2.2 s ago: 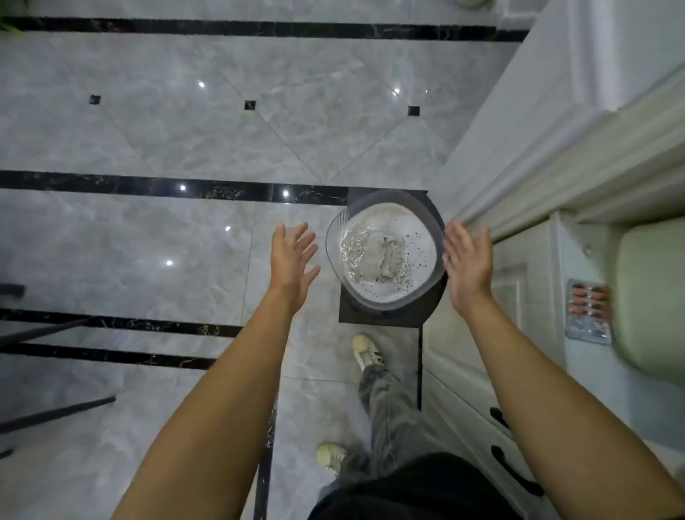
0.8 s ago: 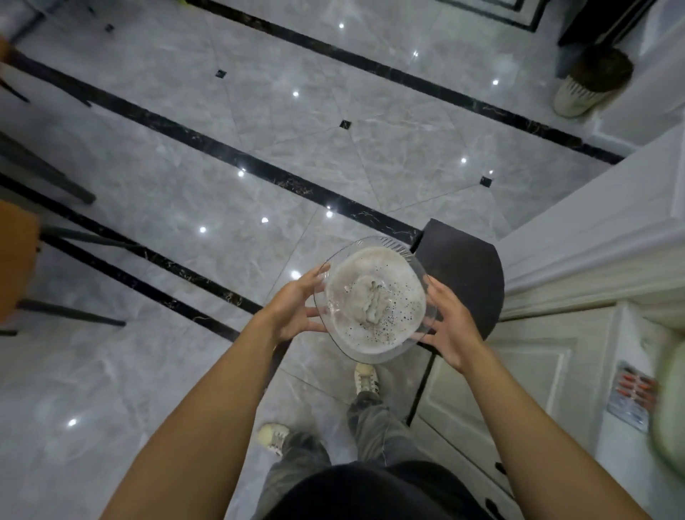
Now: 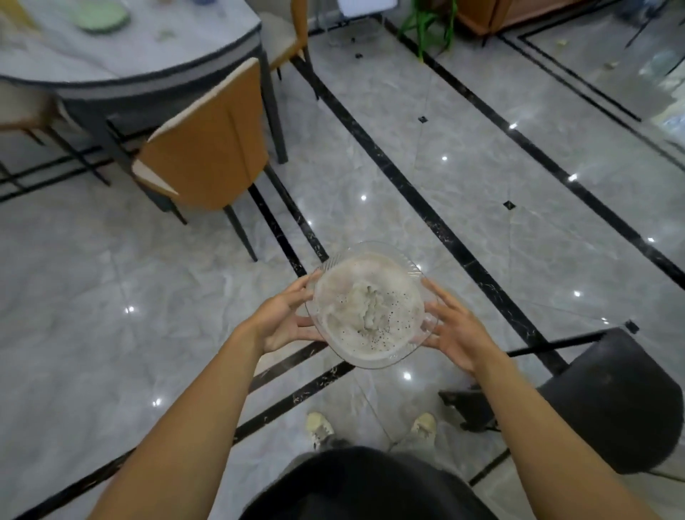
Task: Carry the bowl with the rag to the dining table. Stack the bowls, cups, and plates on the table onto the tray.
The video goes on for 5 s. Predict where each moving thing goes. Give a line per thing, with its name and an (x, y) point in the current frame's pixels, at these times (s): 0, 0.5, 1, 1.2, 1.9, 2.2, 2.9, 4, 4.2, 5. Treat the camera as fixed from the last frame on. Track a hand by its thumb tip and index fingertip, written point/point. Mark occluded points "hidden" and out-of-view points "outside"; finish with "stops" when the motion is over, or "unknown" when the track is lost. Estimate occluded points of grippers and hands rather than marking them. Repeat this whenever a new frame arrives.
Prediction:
clear bowl with soapy rag: (368, 306) (243, 283) (134, 223) (89, 184) (15, 101) outside (30, 50) (64, 46) stops
left hand: (320, 293)/(325, 275) (174, 290)/(180, 271) (58, 230)/(63, 217) (13, 190)/(17, 175) outside outside outside (7, 32)/(20, 36) outside outside
right hand: (423, 305)/(422, 284) (290, 259)/(284, 244) (174, 191)/(171, 183) (129, 150)/(122, 145) (49, 75)/(51, 73) (32, 53)/(31, 49) (55, 31)/(52, 26) (81, 17)/(90, 23) outside outside

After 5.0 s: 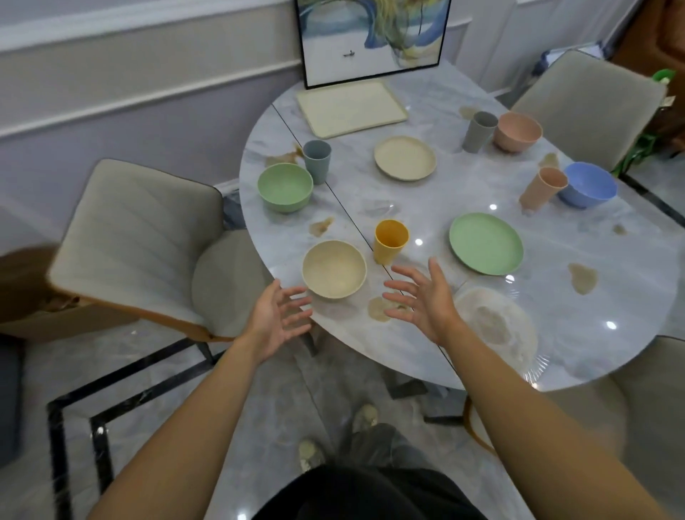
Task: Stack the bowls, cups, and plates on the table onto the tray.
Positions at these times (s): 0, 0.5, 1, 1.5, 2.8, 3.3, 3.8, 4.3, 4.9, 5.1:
beige bowl: (334, 269) (334, 269) (326, 263) (301, 203) (282, 176) stops
yellow cup: (390, 240) (390, 240) (390, 240) (390, 240) (390, 240) (390, 240) (391, 238) (381, 214) (325, 131) (319, 143)
left hand: (280, 281)/(307, 293) (271, 247)/(293, 262) (275, 230)/(301, 251) (241, 172)/(273, 191) (256, 153)/(268, 163) (237, 128)/(257, 139) (277, 160)/(299, 173) (256, 152)/(279, 167) (256, 161)/(260, 159) (264, 178)/(267, 171)
right hand: (427, 256)/(390, 270) (386, 245)/(373, 260) (370, 232)/(349, 249) (341, 172)/(327, 190) (312, 152)/(304, 169) (388, 144)/(373, 165) (373, 227)/(389, 211) (367, 212)/(380, 195) (313, 131)/(322, 110) (305, 145)/(314, 126)

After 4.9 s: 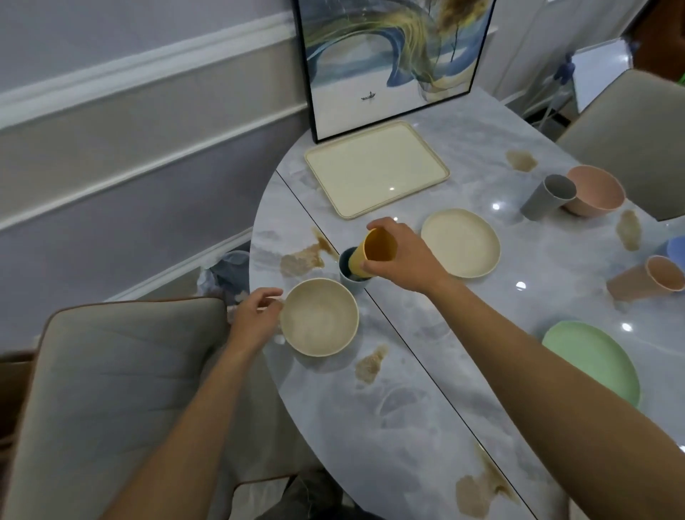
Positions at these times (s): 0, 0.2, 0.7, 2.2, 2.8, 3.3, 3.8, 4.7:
beige bowl: (319, 316) (318, 317) (300, 294) (341, 146) (335, 144) stops
green bowl: hidden hidden hidden (336, 179) (321, 166) stops
yellow cup: (372, 251) (359, 257) (356, 262) (358, 174) stops
blue-gray cup: (352, 269) (352, 269) hidden (354, 200) stops
left hand: (278, 298)/(283, 291) (290, 316)/(292, 300) (271, 305)/(280, 285) (326, 153)/(322, 158) (336, 204)/(343, 200) (480, 284)/(482, 273) (518, 350)/(546, 294) (511, 342)/(540, 286)
right hand: (362, 264)/(369, 226) (347, 273)/(353, 239) (341, 279)/(348, 245) (342, 188)/(364, 153) (433, 214)/(430, 201) (545, 277)/(562, 249) (642, 289)/(657, 255) (637, 280)/(659, 257)

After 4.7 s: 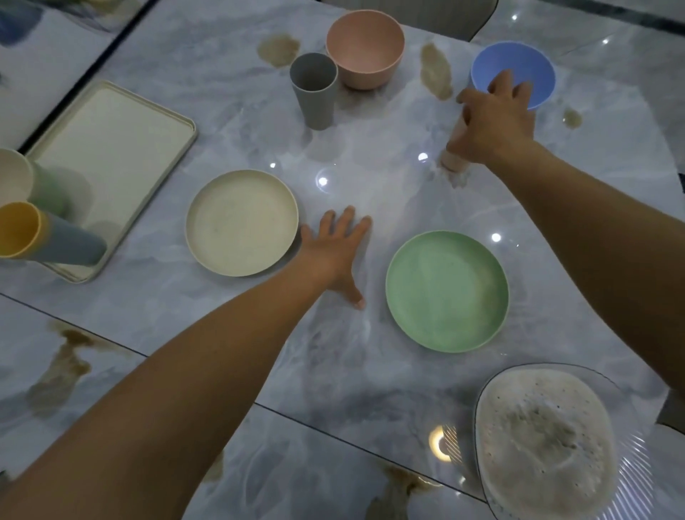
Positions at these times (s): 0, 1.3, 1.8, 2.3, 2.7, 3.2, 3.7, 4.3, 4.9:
pink cup: (460, 145) (307, 90) (281, 101) outside outside outside stops
gray cup: (315, 90) (315, 90) (284, 134) (3, 203) outside (24, 240) stops
left hand: (360, 308)/(364, 215) (359, 303)/(362, 216) (249, 291)/(230, 264) (225, 324)/(171, 269) (226, 325)/(174, 268) (224, 326)/(173, 269) (213, 294)/(165, 262) (362, 229)/(360, 193) (387, 215)/(364, 172)
right hand: (452, 149)/(462, 103) (300, 115)/(291, 72) (276, 146)/(260, 86) outside outside (16, 264)/outside (269, 194)/(266, 150) (478, 126)/(494, 86) (504, 120)/(490, 102)

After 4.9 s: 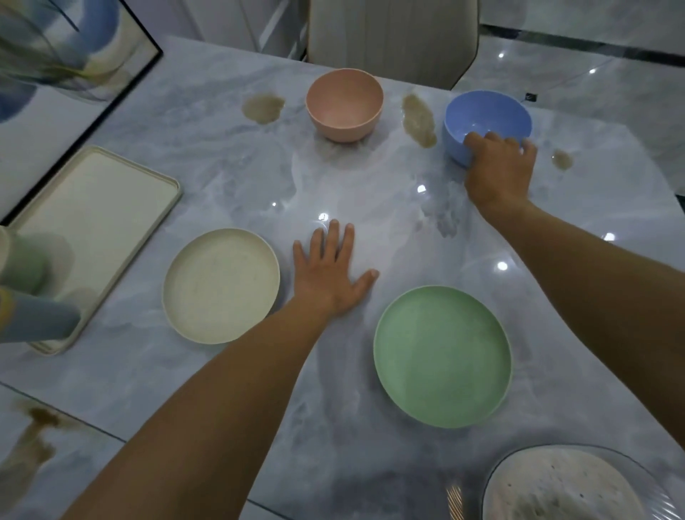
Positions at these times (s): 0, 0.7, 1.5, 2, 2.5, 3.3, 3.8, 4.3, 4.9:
blue bowl: (487, 124) (346, 81) (353, 115) (172, 100) outside outside outside outside outside
pink bowl: (345, 104) (345, 104) (326, 157) (138, 174) outside outside outside outside outside
left hand: (373, 269)/(347, 225) (372, 266)/(346, 223) (365, 260)/(348, 216) (109, 402)/(115, 384) outside outside outside (45, 427)/(56, 427) (270, 377)/(284, 381)
right hand: (488, 168)/(472, 150) (355, 123)/(342, 117) (368, 169)/(341, 155) (180, 178)/(156, 177) outside outside outside (171, 264)/(165, 266) (479, 248)/(443, 286)

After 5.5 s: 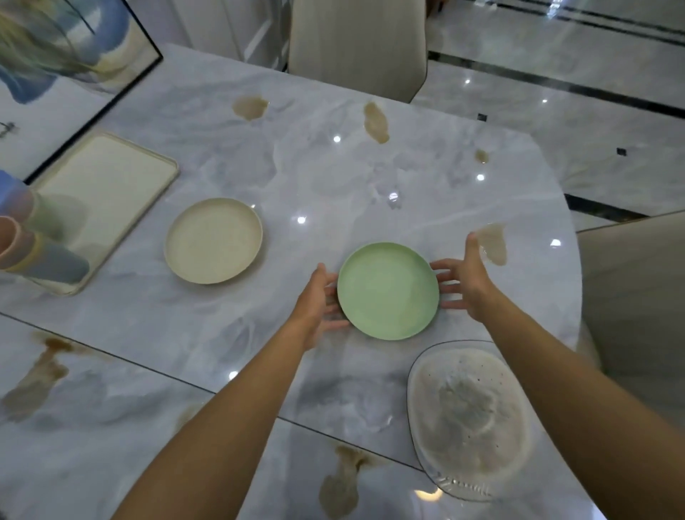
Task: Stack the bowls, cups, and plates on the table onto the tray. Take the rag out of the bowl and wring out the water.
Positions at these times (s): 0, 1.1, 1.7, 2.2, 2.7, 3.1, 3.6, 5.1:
green plate: (387, 291) (231, 247) (216, 240) (218, 242) (169, 179) (104, 172) (92, 176) (92, 176)
beige plate: (214, 240) (214, 240) hidden hidden hidden (108, 207) (90, 212) hidden
left hand: (323, 267)/(347, 279) (94, 229)/(171, 241) (99, 218)/(160, 231) (112, 228)/(158, 238) (200, 315)/(157, 257) (201, 317)/(160, 258) (199, 317)/(155, 258) (410, 415)/(408, 399)
right hand: (470, 232)/(426, 269) (278, 181)/(263, 220) (246, 184)/(246, 213) (260, 235)/(250, 225) (208, 185)/(202, 175) (135, 177)/(136, 169) (129, 178)/(141, 178) (487, 375)/(481, 368)

